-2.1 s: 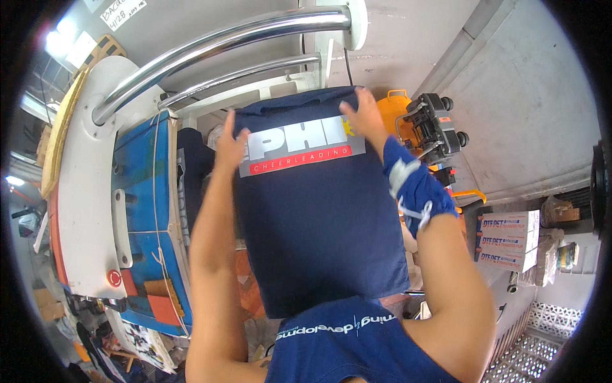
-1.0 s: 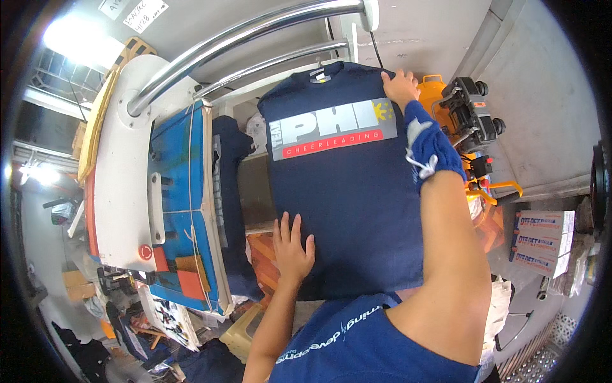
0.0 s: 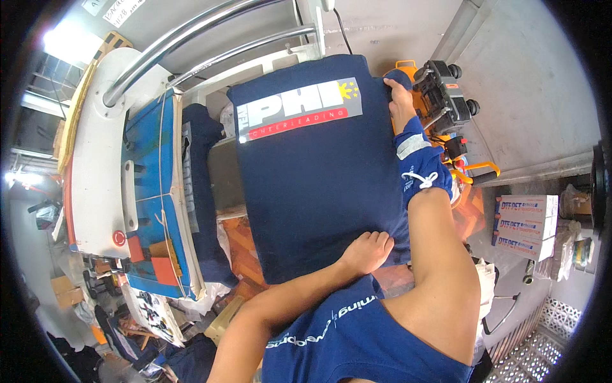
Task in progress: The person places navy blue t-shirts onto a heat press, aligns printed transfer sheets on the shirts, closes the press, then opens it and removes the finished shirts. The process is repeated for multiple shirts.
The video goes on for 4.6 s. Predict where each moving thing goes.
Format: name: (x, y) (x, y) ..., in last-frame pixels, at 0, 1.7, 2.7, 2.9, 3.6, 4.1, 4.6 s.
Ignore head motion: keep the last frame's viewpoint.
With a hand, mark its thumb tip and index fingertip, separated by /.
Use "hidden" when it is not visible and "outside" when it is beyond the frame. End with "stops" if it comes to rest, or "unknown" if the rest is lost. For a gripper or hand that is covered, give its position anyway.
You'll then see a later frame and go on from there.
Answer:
navy t-shirt with PHI logo: (318, 172) (324, 173) (324, 173) (324, 173) (325, 166) (326, 163) (335, 203)
clear transfer film: (299, 109) (348, 79) (382, 275) (328, 299) hidden hidden (369, 339)
left hand: (385, 252)/(387, 241) (272, 178)/(251, 162) (120, 247)/(118, 250) (155, 186)/(153, 182) (236, 100)/(239, 105) (232, 98)/(231, 104) (157, 191)/(155, 184)
right hand: (384, 79)/(391, 79) (378, 67)/(378, 62) (388, 283)/(391, 279) (339, 286)/(342, 280) (258, 258)/(264, 258) (264, 259)/(277, 255) (369, 322)/(379, 311)

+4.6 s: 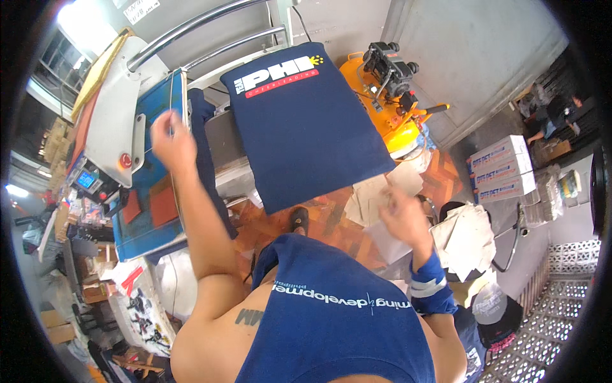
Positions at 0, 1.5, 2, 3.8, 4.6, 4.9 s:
clear transfer film: (387, 241) (332, 329) (208, 288) hidden hidden hidden
blue and white heat press head: (139, 148) (139, 148) (217, 101) (263, 85) (265, 82) (258, 83)
navy t-shirt with cheerleader print: (205, 153) (205, 153) (205, 153) (205, 153) (205, 153) (176, 178)
left hand: (175, 115)/(173, 112) (333, 303)/(337, 293) (200, 289)/(206, 287) (77, 287)/(59, 266) (143, 225)/(140, 225) (155, 246)/(162, 246)
right hand: (380, 209)/(384, 196) (314, 347)/(311, 329) (227, 89)/(265, 39) (273, 77)/(316, 30) (289, 72)/(322, 42) (234, 191)/(235, 192)

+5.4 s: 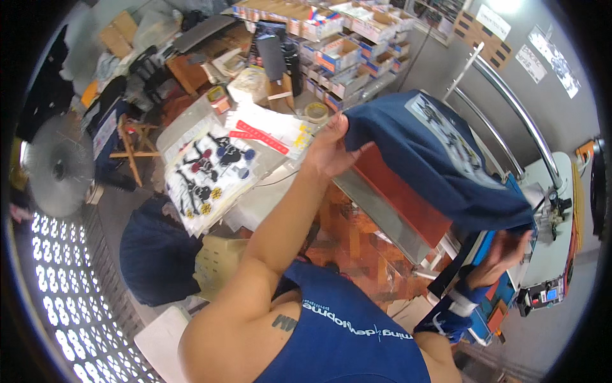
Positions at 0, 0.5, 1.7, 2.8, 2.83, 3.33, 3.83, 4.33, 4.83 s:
navy t-shirt with cheerleader print: (442, 161) (227, 274) (195, 372) stops
plain navy t-shirt: (161, 251) (161, 251) (161, 251) (168, 260) (165, 260) (138, 244) (290, 335) (379, 315) (374, 269)
left hand: (335, 116)/(351, 112) (135, 330)/(135, 322) (223, 371)/(216, 378) (148, 304)/(156, 309) (146, 305)/(153, 310) (139, 303)/(138, 301) (295, 373)/(310, 369) (390, 298)/(389, 298) (326, 227)/(330, 215)
right hand: (530, 231)/(526, 211) (124, 79)/(139, 69) (273, 278)/(282, 277) (307, 290)/(308, 292) (312, 294)/(314, 296) (253, 279)/(254, 279) (252, 381)/(251, 370) outside/(383, 370) (425, 337)/(429, 332)

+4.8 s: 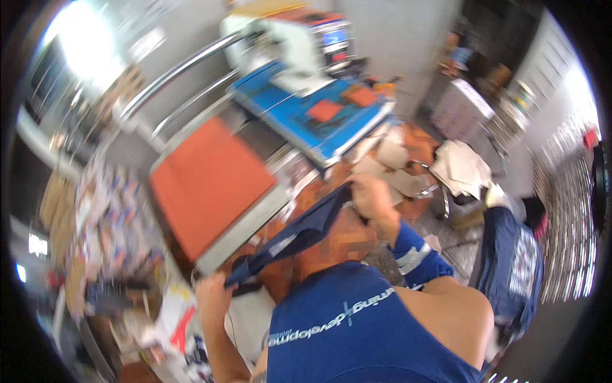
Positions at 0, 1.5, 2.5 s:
plain navy t-shirt: (292, 237) (222, 199) (222, 199)
black water bottle: hidden (122, 282) (403, 241)
left hand: (236, 288)/(224, 284) (116, 287)/(105, 270) (402, 260)/(430, 212)
right hand: (353, 186)/(348, 183) (246, 229)/(232, 212) (391, 271)/(390, 224)

